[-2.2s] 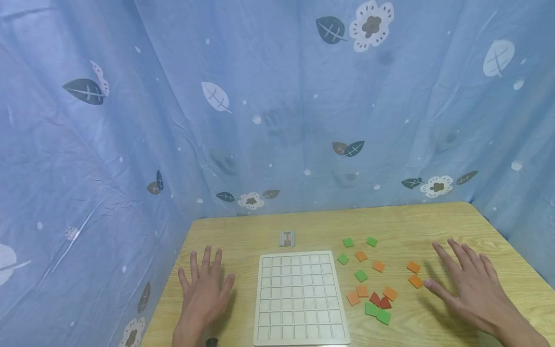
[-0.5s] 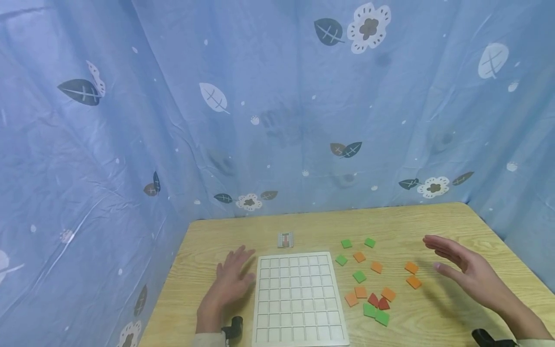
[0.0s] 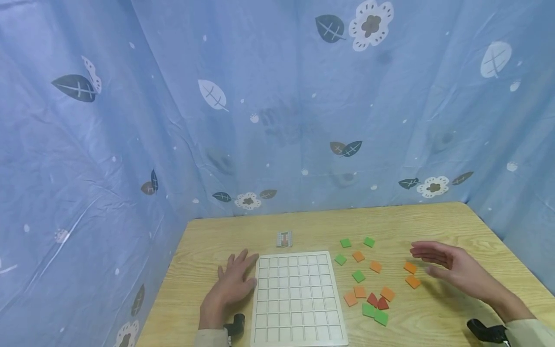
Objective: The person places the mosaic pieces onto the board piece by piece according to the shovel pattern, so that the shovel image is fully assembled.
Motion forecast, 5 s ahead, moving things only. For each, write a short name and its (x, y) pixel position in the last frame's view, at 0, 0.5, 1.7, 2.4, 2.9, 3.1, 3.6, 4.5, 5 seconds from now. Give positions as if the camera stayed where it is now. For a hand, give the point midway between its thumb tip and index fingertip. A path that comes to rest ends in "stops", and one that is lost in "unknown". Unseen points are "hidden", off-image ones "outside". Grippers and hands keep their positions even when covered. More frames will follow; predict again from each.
orange square tile: (411, 268) (411, 268) (409, 269) (382, 258) (349, 254) (333, 252) (307, 256) (293, 269) (293, 269)
right hand: (421, 256) (410, 259) (414, 270) (387, 258) (352, 254) (338, 251) (311, 255) (295, 268) (295, 269)

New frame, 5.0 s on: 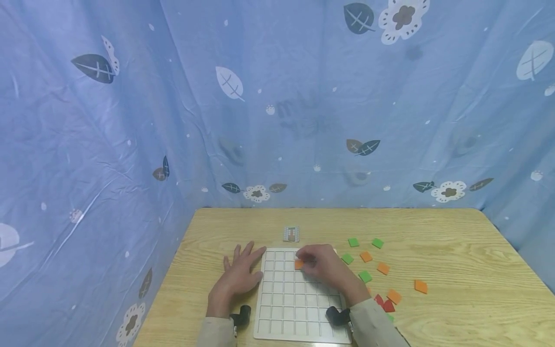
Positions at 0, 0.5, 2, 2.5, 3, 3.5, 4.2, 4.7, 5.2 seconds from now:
right hand: (301, 264) (301, 264) (374, 271) (423, 280) (445, 283) (433, 282) (426, 285) stops

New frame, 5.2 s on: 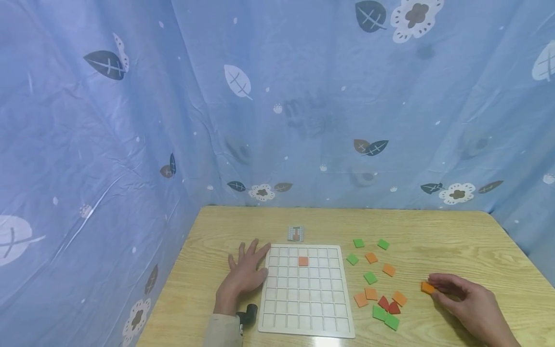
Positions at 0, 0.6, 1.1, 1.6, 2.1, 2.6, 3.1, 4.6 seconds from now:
orange square tile: (428, 287) (420, 272) (386, 257) (351, 250) (322, 256) (308, 265) (304, 271) (304, 272)
right hand: (434, 289) (427, 271) (392, 255) (356, 250) (326, 257) (311, 266) (306, 271) (329, 270)

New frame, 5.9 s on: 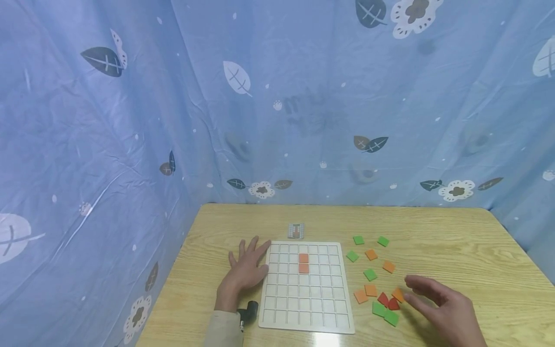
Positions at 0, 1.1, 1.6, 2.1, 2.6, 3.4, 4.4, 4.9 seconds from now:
orange square tile: (398, 295) (399, 294) (399, 293) (401, 286) (386, 277) (347, 267) (310, 273) (305, 278)
right hand: (406, 289) (402, 297) (402, 296) (405, 289) (391, 277) (351, 268) (314, 274) (307, 279)

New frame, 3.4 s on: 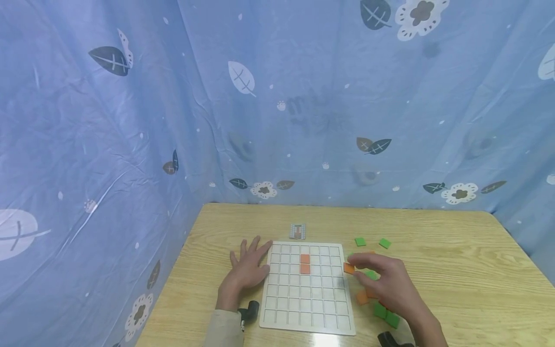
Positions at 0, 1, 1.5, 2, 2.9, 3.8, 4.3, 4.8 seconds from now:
orange square tile: (349, 268) (311, 274) (306, 279) stops
right hand: (353, 270) (315, 275) (308, 279) (306, 281) (306, 280) (340, 276) (382, 270) (405, 250)

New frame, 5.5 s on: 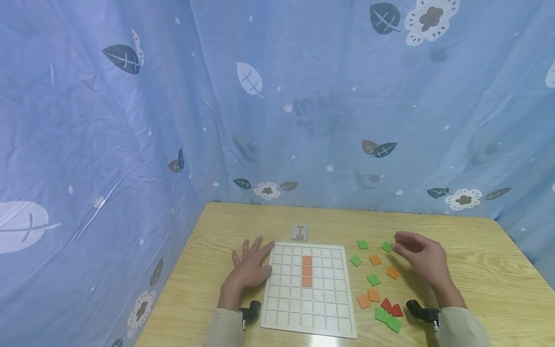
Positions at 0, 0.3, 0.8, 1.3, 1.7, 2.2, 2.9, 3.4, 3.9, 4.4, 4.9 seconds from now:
green square tile: (388, 247) (388, 247) (387, 246) (388, 247) (382, 243) (361, 236) (322, 236) (301, 236) (296, 244) (297, 250) (296, 250)
right hand: (397, 242) (394, 245) (392, 247) (394, 247) (386, 242) (366, 236) (327, 236) (304, 237) (299, 244) (299, 249) (299, 249)

